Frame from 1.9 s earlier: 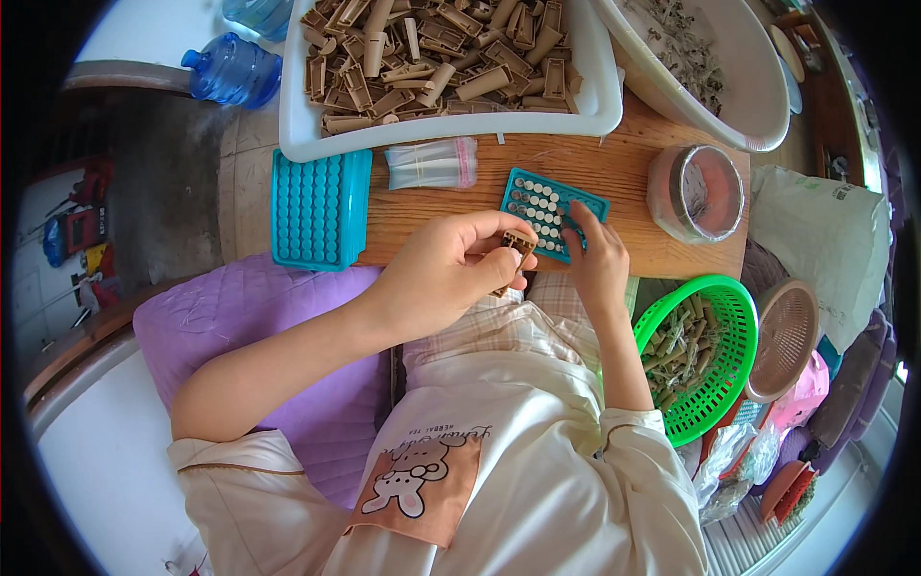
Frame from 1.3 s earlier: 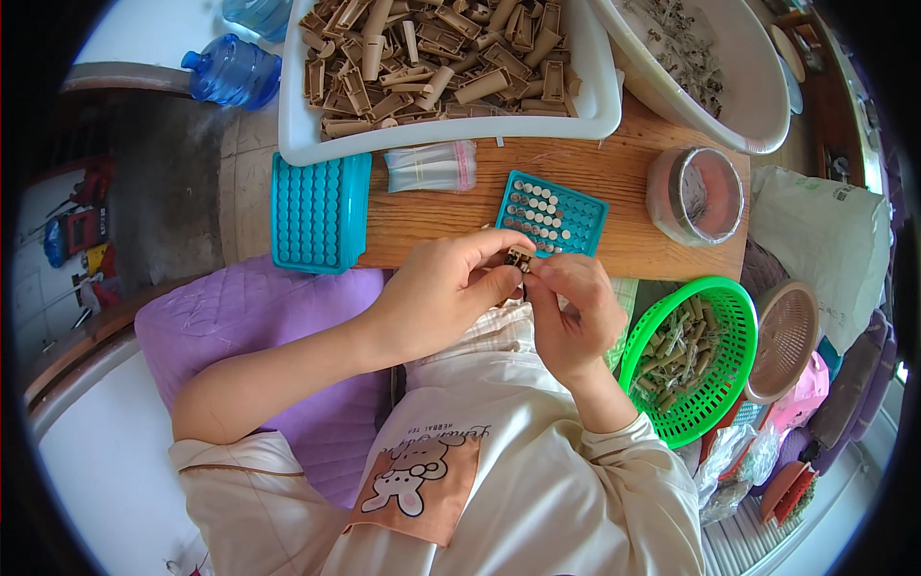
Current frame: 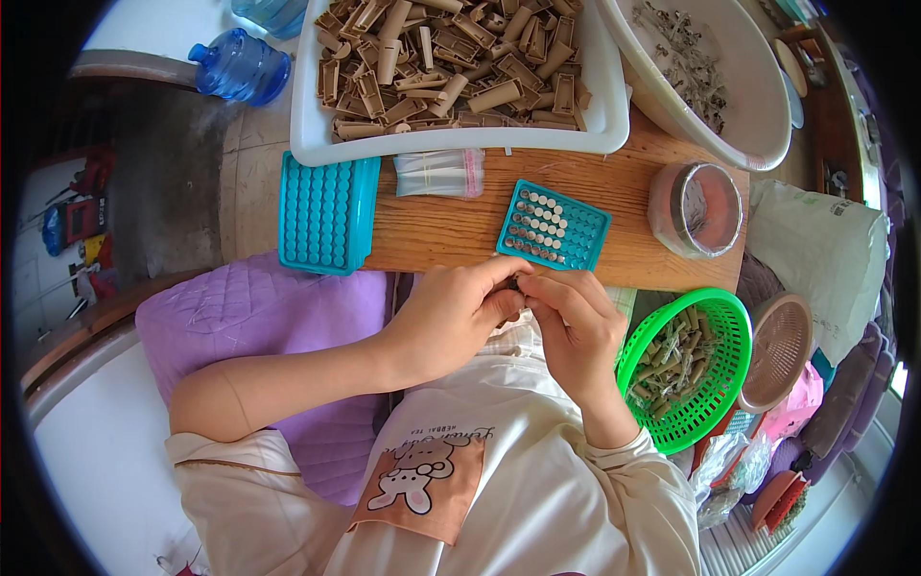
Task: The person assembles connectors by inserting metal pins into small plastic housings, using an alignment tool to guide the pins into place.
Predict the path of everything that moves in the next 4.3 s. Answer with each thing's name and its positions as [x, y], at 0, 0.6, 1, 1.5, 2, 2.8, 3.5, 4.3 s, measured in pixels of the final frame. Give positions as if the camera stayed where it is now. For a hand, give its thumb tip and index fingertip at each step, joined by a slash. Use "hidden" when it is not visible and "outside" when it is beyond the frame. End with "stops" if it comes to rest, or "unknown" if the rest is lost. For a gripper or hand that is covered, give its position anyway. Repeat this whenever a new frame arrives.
brown plastic housing half with metal insert: [512, 287] [525, 280] [509, 263] [503, 251] [497, 239] [512, 211] [544, 234] [553, 253]
brown plastic housing cover half: [495, 96] [495, 96] [514, 101] [568, 74] [571, 200] [554, 238] [568, 239] [577, 261]
left hand: [515, 303]/[528, 276] [529, 296]/[538, 281] [513, 256]/[528, 238] [509, 227]/[529, 216] [510, 219]/[521, 208] [504, 203]/[517, 169] [545, 271]/[549, 205] [552, 295]/[561, 225]
right hand: [536, 299]/[533, 282] [528, 78]/[532, 64] [537, 72]/[540, 69] [578, 87]/[573, 69] [567, 224]/[555, 166] [551, 264]/[559, 225] [538, 272]/[557, 236] [545, 291]/[572, 256]

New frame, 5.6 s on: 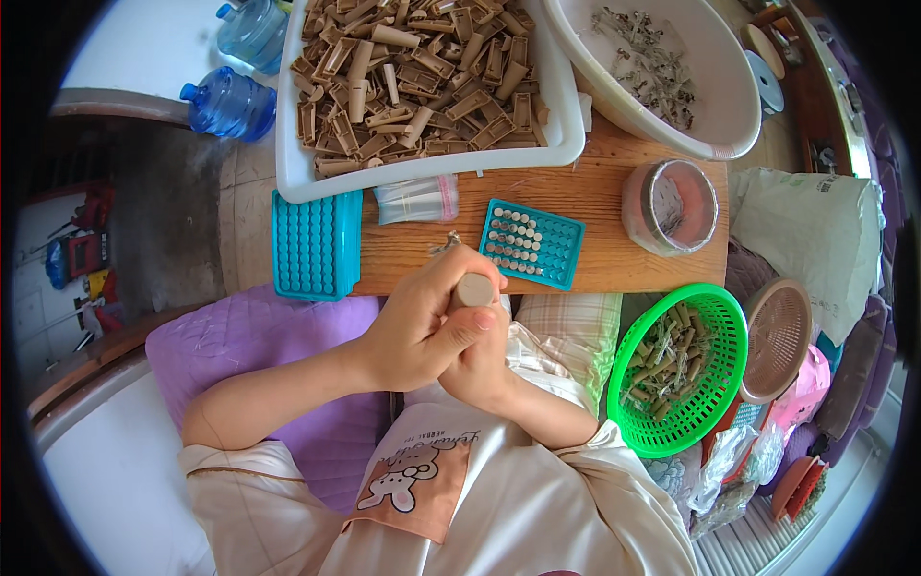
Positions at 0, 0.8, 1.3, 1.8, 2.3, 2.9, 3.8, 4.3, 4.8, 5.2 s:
brown plastic housing half with metal insert: [472, 289] [460, 242] [459, 225] [466, 240] [467, 256] [482, 282] hidden hidden hidden hidden
brown plastic housing cover half: [481, 292] [466, 245] [463, 226] [469, 241] [470, 257] [485, 283] hidden hidden hidden hidden
brown plastic housing half: hidden hidden hidden hidden hidden hidden [498, 109] [455, 225] [450, 193] [458, 206]
small metal contact insert with wire: hidden hidden hidden hidden hidden hidden hidden [675, 8] [502, 212] [546, 218]
small clear plastic tab: hidden hidden [680, 189] [480, 220] [481, 236] hidden hidden hidden hidden hidden
left hand: [494, 324]/[491, 286] [458, 229]/[483, 222] [438, 199]/[478, 208] [449, 210]/[486, 225] [456, 227]/[487, 245] [477, 251]/[501, 279] [483, 128]/[480, 110] [436, 245]/[463, 224] [446, 207]/[477, 203] [462, 227]/[482, 196]
right hand: [427, 308]/[436, 293] [666, 202]/[662, 194] [688, 183]/[679, 179] [495, 220]/[493, 214] [488, 232]/[490, 233] [504, 259]/[499, 253] [629, 60]/[632, 53] [680, 3]/outside [509, 226]/[494, 200] [537, 227]/[540, 177]

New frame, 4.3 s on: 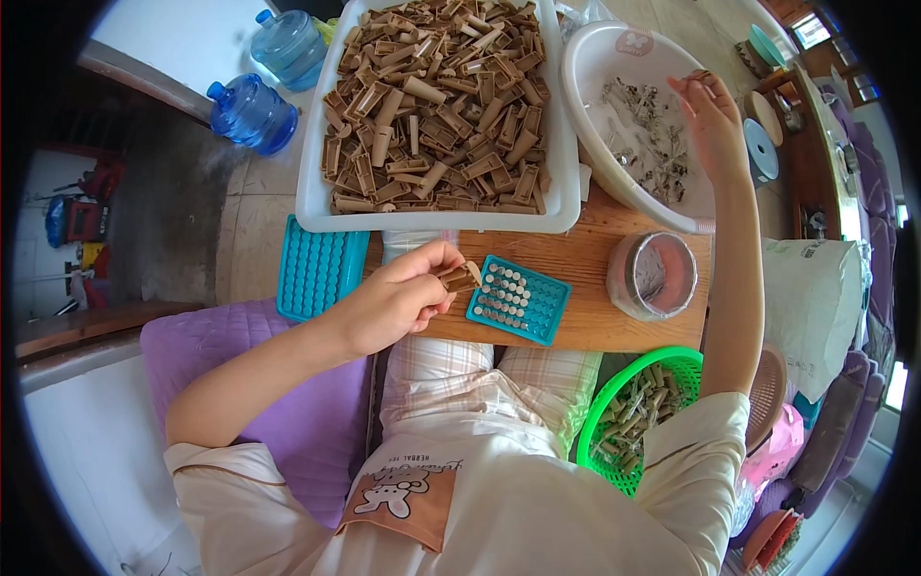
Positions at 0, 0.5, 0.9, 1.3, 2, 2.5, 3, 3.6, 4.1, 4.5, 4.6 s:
brown plastic housing half: [459, 278] [460, 250] [465, 263] [476, 289] [480, 287] [472, 274] [460, 280] [459, 271] stops
small metal contact insert with wire: [682, 89] [502, 272] [539, 281] [553, 274] [492, 298] [473, 276] [464, 272] [461, 269] [473, 270] [466, 281] [465, 278]
left hand: [440, 294]/[466, 278] [457, 263]/[482, 262] [467, 282]/[487, 256] [477, 310]/[501, 275] [480, 315]/[494, 275] [471, 283]/[491, 257] [454, 270]/[486, 266] [457, 269]/[477, 250] [458, 258]/[487, 239] [465, 288]/[480, 261] [464, 285]/[479, 261]
right hand: [687, 84]/[679, 79] [507, 285]/[496, 260] [530, 288]/[539, 245] [544, 290]/[560, 266] [490, 317]/[501, 307] [475, 305]/[481, 289] [473, 312]/[483, 296] [478, 303]/[510, 267] [470, 305]/[492, 251] [465, 289]/[473, 265] [462, 289]/[469, 263]

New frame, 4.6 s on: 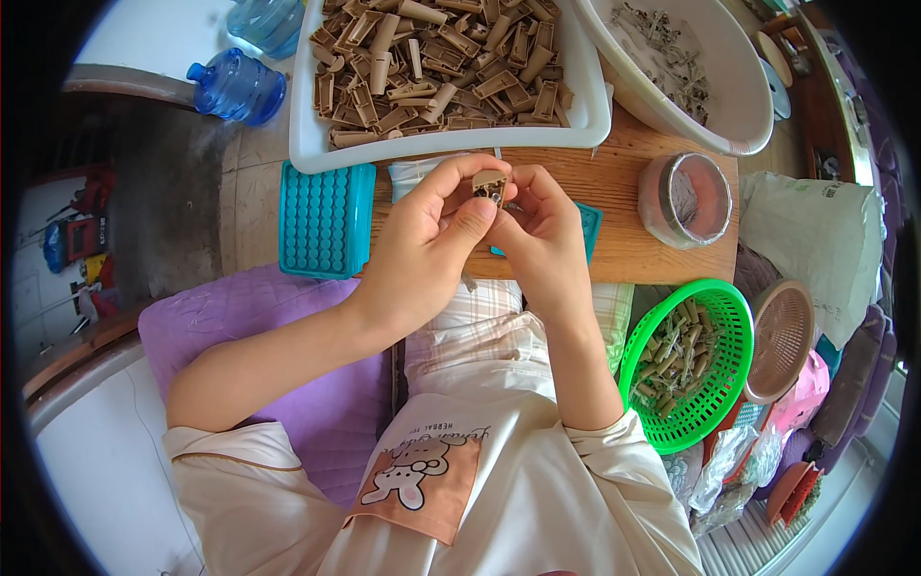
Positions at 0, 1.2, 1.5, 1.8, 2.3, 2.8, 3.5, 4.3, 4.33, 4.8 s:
brown plastic housing half: [489, 189] [508, 243] [501, 256] [510, 263] [515, 266] [515, 271] [517, 259] [521, 258] [521, 258] [515, 270]
small metal contact insert with wire: [492, 194] [510, 240] [502, 252] [511, 259] [516, 262] [518, 267] [517, 258] [523, 258] [522, 258] [515, 270]
left hand: [492, 202]/[506, 175] [514, 258]/[531, 239] [502, 260]/[517, 249] [506, 272]/[527, 261] [512, 274]/[529, 264] [515, 285]/[532, 263] [512, 270]/[528, 265] [511, 274]/[526, 254] [510, 274]/[526, 255] [501, 283]/[506, 268]
right hand: [488, 212]/[493, 182] [530, 255]/[540, 246] [566, 255]/[576, 228] [558, 258]/[563, 239] [573, 250]/[576, 238] [531, 275]/[543, 266] [564, 206]/[559, 190] [532, 272]/[549, 261] [531, 271]/[548, 261] [521, 283]/[529, 258]

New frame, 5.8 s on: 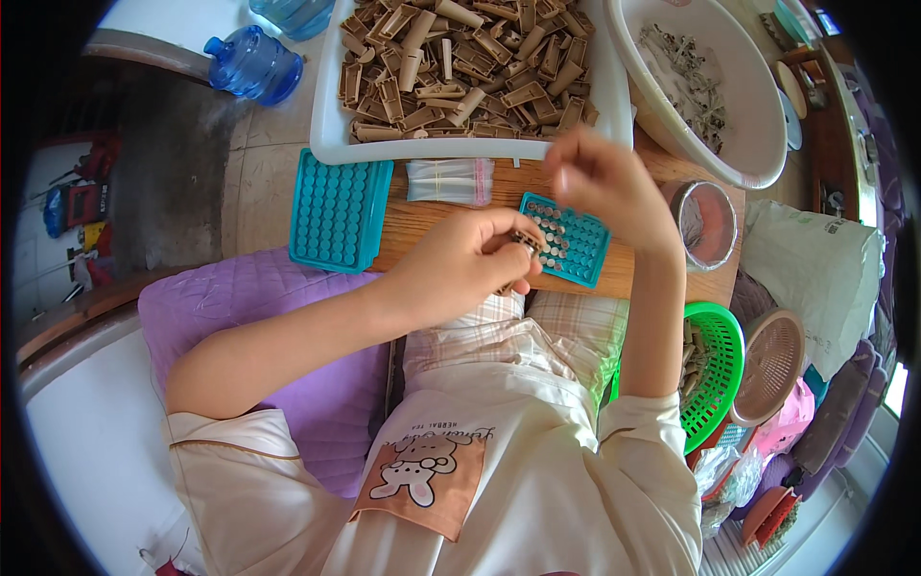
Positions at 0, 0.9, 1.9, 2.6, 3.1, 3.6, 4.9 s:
brown plastic housing half: [521, 251] [540, 228] [548, 242] [529, 225] [526, 244] [520, 227] [532, 239]
brown plastic housing cover half: hidden [603, 225] [551, 257] [534, 227] [530, 246] [523, 228] [535, 240]
small metal contact insert with wire: [525, 242] [546, 218] hidden hidden hidden hidden hidden
small clear plastic tab: hidden hidden hidden hidden [698, 208] [550, 207] [564, 219]
left hand: [523, 258]/[538, 252] [537, 220]/[556, 189] [568, 282]/[563, 220] [520, 195]/[548, 210] [530, 227]/[545, 220] [509, 191]/[534, 213] [520, 201]/[552, 225]
right hand: [548, 178]/[552, 173] [596, 252]/[595, 206] [486, 268]/[493, 249] [698, 220]/[697, 211] [701, 213]/[700, 204] [572, 206]/[572, 203] [579, 222]/[580, 221]

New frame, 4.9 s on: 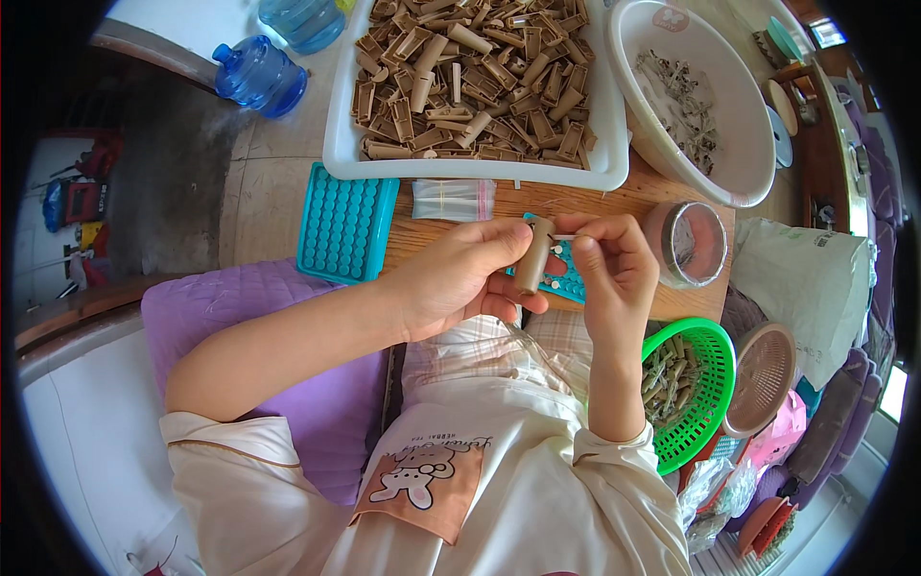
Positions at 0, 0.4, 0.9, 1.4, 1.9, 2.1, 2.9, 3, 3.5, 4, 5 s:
brown plastic housing half: [532, 256] [538, 267] [541, 272] [515, 272] [528, 272] [610, 310] hidden hidden hidden hidden hidden
brown plastic housing cover half: [535, 258] [541, 268] [544, 273] [518, 272] [531, 274] [613, 312] hidden hidden hidden hidden hidden
small metal contact insert with wire: hidden hidden hidden hidden hidden hidden hidden [689, 112] [732, 117] [730, 126] [593, 236]
small clear plastic tab: [563, 238] [571, 247] [568, 258] hidden hidden hidden hidden hidden hidden hidden hidden
left hand: [523, 221]/[551, 244] [533, 231]/[560, 252] [538, 240]/[562, 258] [520, 246]/[535, 264] [536, 246]/[547, 270] [543, 239]/[548, 236] [416, 114]/[398, 88] [422, 103]/[409, 79] [500, 175]/[502, 159] [509, 188]/[532, 169] [584, 255]/[590, 217]
right hand: [576, 240]/[577, 240] [586, 248]/[589, 244] [579, 258]/[581, 258] [539, 260]/[544, 258] [554, 263]/[555, 257] [641, 305]/[633, 289] [702, 113]/[705, 103] [696, 115]/[694, 107] [733, 115]/[727, 115] [732, 115]/[726, 116] [572, 268]/[602, 235]

